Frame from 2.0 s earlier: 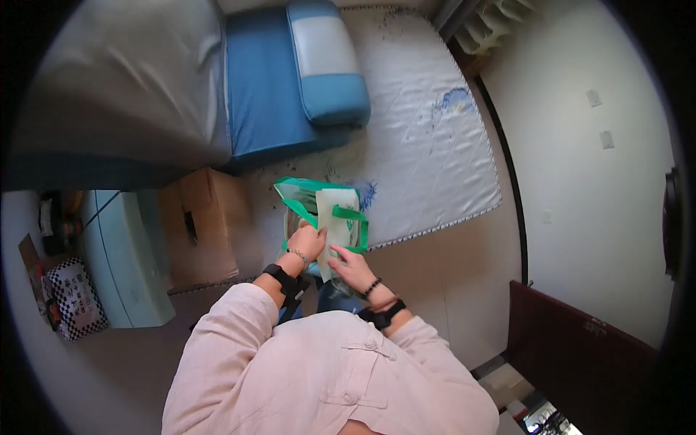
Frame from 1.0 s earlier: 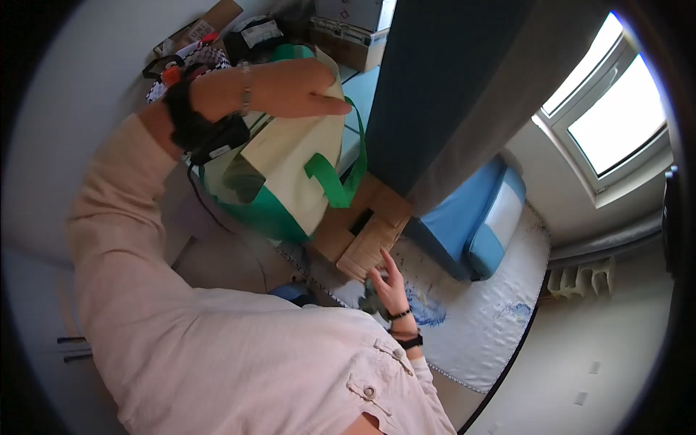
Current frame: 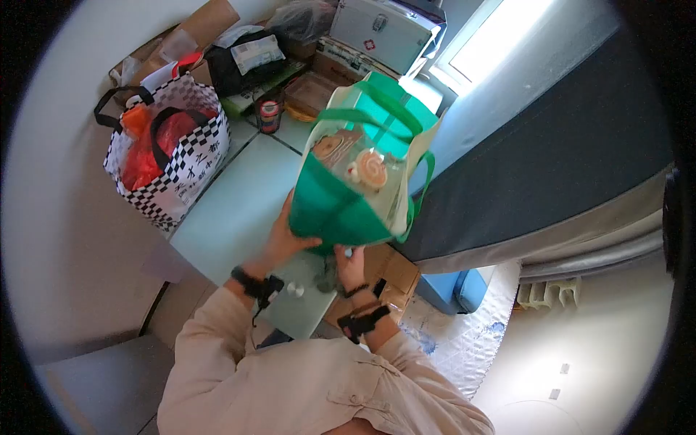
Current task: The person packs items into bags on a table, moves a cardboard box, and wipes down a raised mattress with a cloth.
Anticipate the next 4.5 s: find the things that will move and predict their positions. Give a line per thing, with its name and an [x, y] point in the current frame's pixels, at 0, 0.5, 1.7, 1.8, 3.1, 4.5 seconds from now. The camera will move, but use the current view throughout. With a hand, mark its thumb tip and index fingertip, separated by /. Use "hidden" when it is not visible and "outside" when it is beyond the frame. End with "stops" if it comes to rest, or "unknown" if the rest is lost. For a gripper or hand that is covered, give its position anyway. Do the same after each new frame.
green and white tote bag: [361, 169] [367, 95] hidden hidden hidden hidden
brown cardboard box: [378, 288] [378, 288] [378, 288] [378, 288] [379, 301] [377, 318]
green cleaning cloth: [329, 274] [344, 187] [364, 300] [368, 307] [399, 341] [429, 343]
left hand: [321, 239]/[299, 190] [327, 145]/[309, 127] [295, 310]/[301, 289] [297, 307]/[301, 287] [348, 320]/[338, 321] [368, 377]/[368, 376]
right hand: [336, 245]/[348, 230] [349, 154]/[361, 147] [362, 316]/[365, 304] [368, 324]/[369, 311] [393, 350]/[398, 341] [435, 342]/[430, 339]

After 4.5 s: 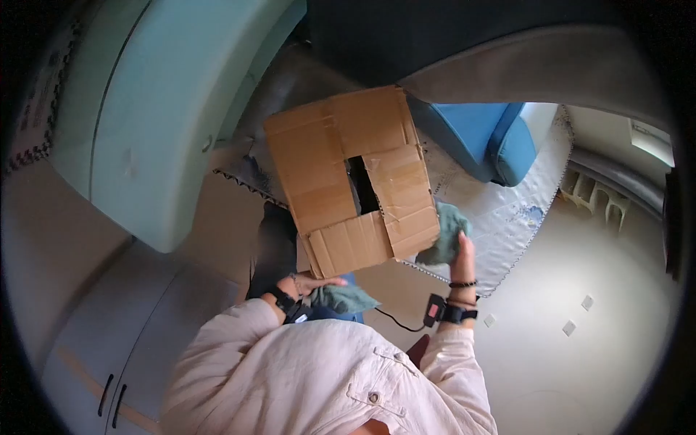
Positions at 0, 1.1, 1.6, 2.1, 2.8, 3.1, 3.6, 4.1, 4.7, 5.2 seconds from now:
brown cardboard box: [353, 182] [326, 130] stops
green cleaning cloth: [445, 234] [417, 305] [455, 366] [432, 354] [433, 349] [431, 337] [455, 330] [448, 317] [454, 336] [508, 312]
green cleaning cloth: [344, 298] [412, 191] hidden hidden hidden hidden hidden hidden hidden hidden
left hand: [341, 282]/[345, 275] [394, 213]/[397, 186] unknown
right hand: [454, 234]/[448, 226] [435, 311]/[420, 299] [464, 371]/[459, 358] [449, 359]/[444, 347] [448, 355]/[441, 342] [447, 343]/[440, 331] [461, 340]/[454, 331] [454, 330]/[445, 322] [462, 342]/[451, 333] [521, 307]/[517, 300]

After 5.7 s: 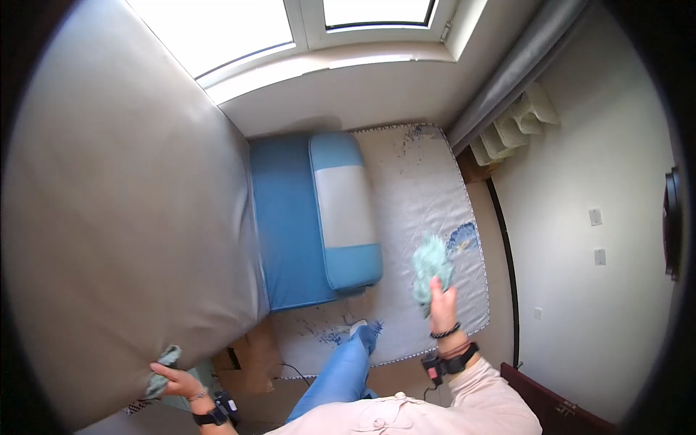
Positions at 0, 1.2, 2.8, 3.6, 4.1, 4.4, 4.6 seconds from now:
green cleaning cloth: [432, 270] outside hidden hidden hidden hidden hidden
green cleaning cloth: [162, 371] hidden hidden [87, 414] hidden hidden hidden

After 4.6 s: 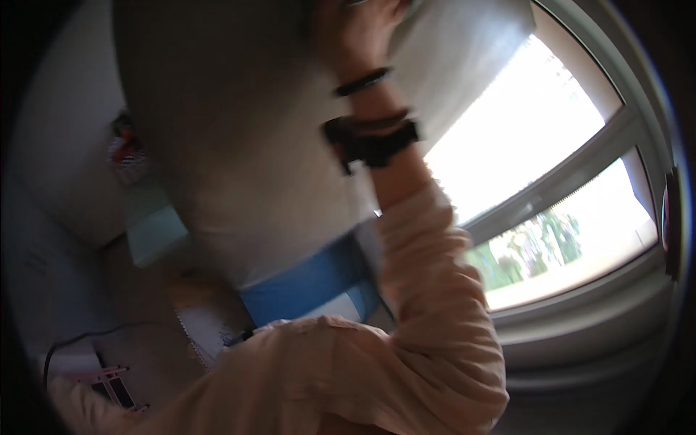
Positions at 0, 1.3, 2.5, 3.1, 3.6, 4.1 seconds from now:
green cleaning cloth: [300, 62] outside outside outside outside [157, 51]
green cleaning cloth: [91, 228] [196, 207] [167, 216] hidden hidden hidden
right hand: [292, 68]/[297, 37] [474, 21]/[476, 14] [340, 27]/[347, 4] [265, 0]/outside [228, 17]/outside [146, 36]/[159, 20]

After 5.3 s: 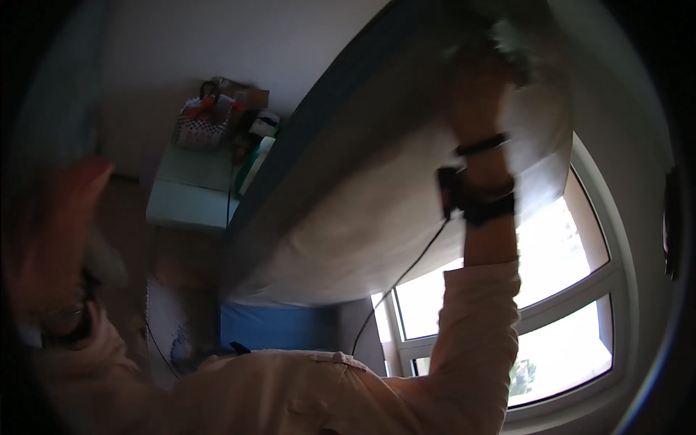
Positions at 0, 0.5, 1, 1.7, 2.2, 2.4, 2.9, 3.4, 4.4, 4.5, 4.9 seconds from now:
green cleaning cloth: [495, 52] [523, 157] [508, 193] [535, 208] [531, 225] [485, 230] [484, 235] [451, 213] [323, 195] [359, 151] [272, 240]
green cleaning cloth: [65, 141] [238, 214] [314, 235] [284, 223] [276, 221] [270, 219] [270, 220] [294, 227] [209, 259] [213, 265] [206, 261]
left hand: [85, 183]/[53, 129] [245, 167]/[240, 145] [351, 191]/[336, 155] [302, 162]/[280, 154] [295, 159]/[270, 150] [290, 155]/[262, 148] [291, 155]/[264, 146] [320, 175]/[291, 168] [193, 246]/[209, 239] [180, 252]/[201, 240] [192, 255]/[203, 249]
right hand: [433, 75]/[454, 64] [470, 166]/[503, 151] [487, 183]/[498, 174] [527, 191]/[525, 194] [528, 201]/[535, 203] [467, 229]/[472, 225] [463, 227]/[472, 228] [452, 216]/[450, 206] [309, 217]/[309, 202] [334, 161]/[342, 138] [260, 247]/[262, 230]

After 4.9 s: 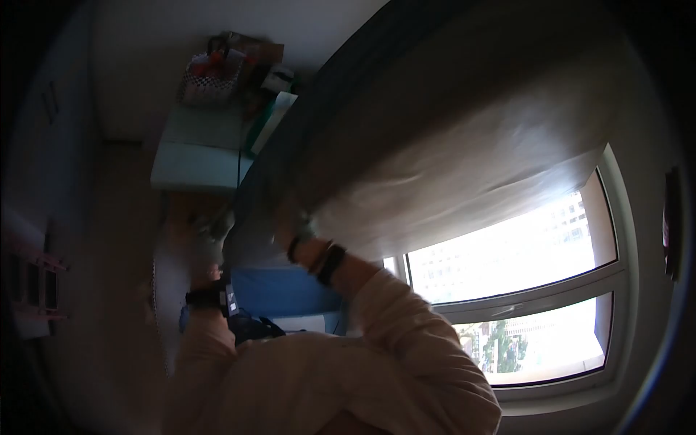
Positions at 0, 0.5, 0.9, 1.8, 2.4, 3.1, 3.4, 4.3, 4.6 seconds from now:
green cleaning cloth: [288, 207] [515, 163] [488, 183] [557, 134] [535, 181] [516, 211] [398, 230] [451, 185] [456, 189]
green cleaning cloth: [213, 231] [222, 209] [326, 162] [340, 176] [324, 171] [321, 171] [309, 167] [308, 139] [229, 229]
left hand: [198, 225]/[210, 217] [216, 186]/[223, 175] [328, 141]/[311, 119] [363, 149]/[327, 116] [346, 143]/[314, 119] [352, 140]/[312, 119] [334, 139]/[294, 114] [304, 146]/[311, 121] [251, 218]/[246, 209]
right hand: [275, 215]/[276, 196] [408, 170]/[447, 160] [454, 174]/[475, 169] [529, 159]/[555, 144] [582, 168]/[591, 163] [496, 201]/[508, 203] [386, 240]/[395, 220] [445, 173]/[470, 169] [450, 178]/[448, 165]

